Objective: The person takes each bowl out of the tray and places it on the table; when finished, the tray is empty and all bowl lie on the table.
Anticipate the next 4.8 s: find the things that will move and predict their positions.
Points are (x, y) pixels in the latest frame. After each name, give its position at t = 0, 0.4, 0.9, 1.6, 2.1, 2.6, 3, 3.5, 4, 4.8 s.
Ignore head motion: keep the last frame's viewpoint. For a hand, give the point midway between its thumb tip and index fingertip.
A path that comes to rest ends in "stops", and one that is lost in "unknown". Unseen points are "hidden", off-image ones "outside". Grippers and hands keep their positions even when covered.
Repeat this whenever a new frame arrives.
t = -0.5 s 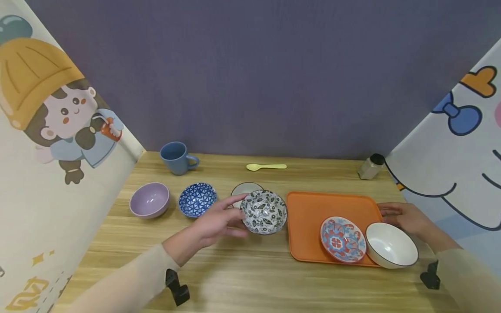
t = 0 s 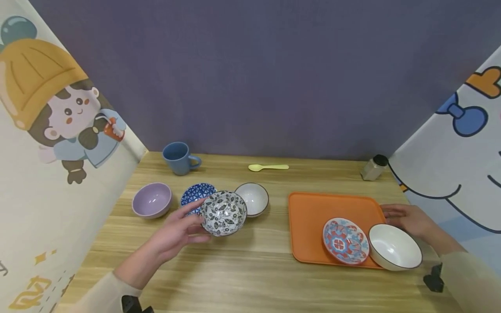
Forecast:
black and white leaf-patterned bowl: (223, 213) (192, 220) (162, 232) (138, 244) (136, 245) (138, 242) (143, 241) stops
left hand: (205, 210) (172, 219) (141, 237) (116, 251) (114, 252) (113, 251) (107, 243) (134, 200) (213, 186) (303, 203)

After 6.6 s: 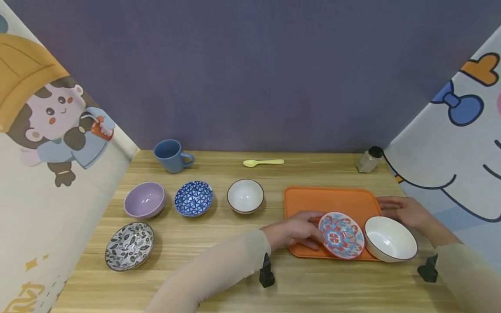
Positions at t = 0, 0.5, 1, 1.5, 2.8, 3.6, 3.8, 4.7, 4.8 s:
red and blue floral bowl: (341, 236) (341, 236) (343, 235) (342, 232) (286, 205) (214, 216) (204, 229) (193, 242) (193, 242)
left hand: (332, 230) (332, 228) (333, 226) (332, 223) (270, 197) (196, 213) (184, 229) (173, 246) (173, 246)

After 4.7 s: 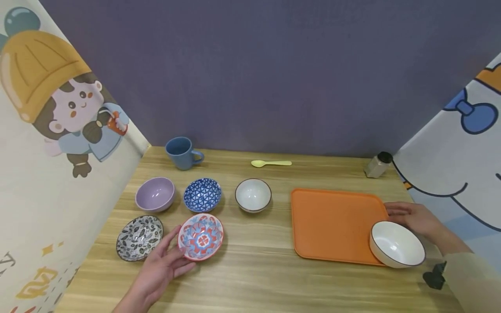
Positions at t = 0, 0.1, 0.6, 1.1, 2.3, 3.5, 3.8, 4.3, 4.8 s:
left hand: (181, 240) (181, 241) (180, 243) (179, 243) (231, 192) (345, 196) (357, 211) (371, 226) (385, 235)

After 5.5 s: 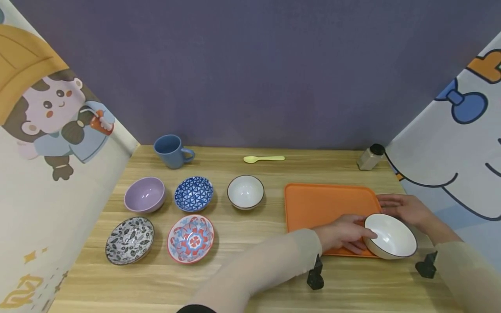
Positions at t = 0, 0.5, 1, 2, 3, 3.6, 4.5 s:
large white bowl with dark rim: (390, 237) (391, 237) (387, 235) (350, 210) (274, 218) (261, 234) (258, 238)
left hand: (380, 232) (380, 231) (374, 229) (333, 201) (258, 212) (245, 229) (242, 234)

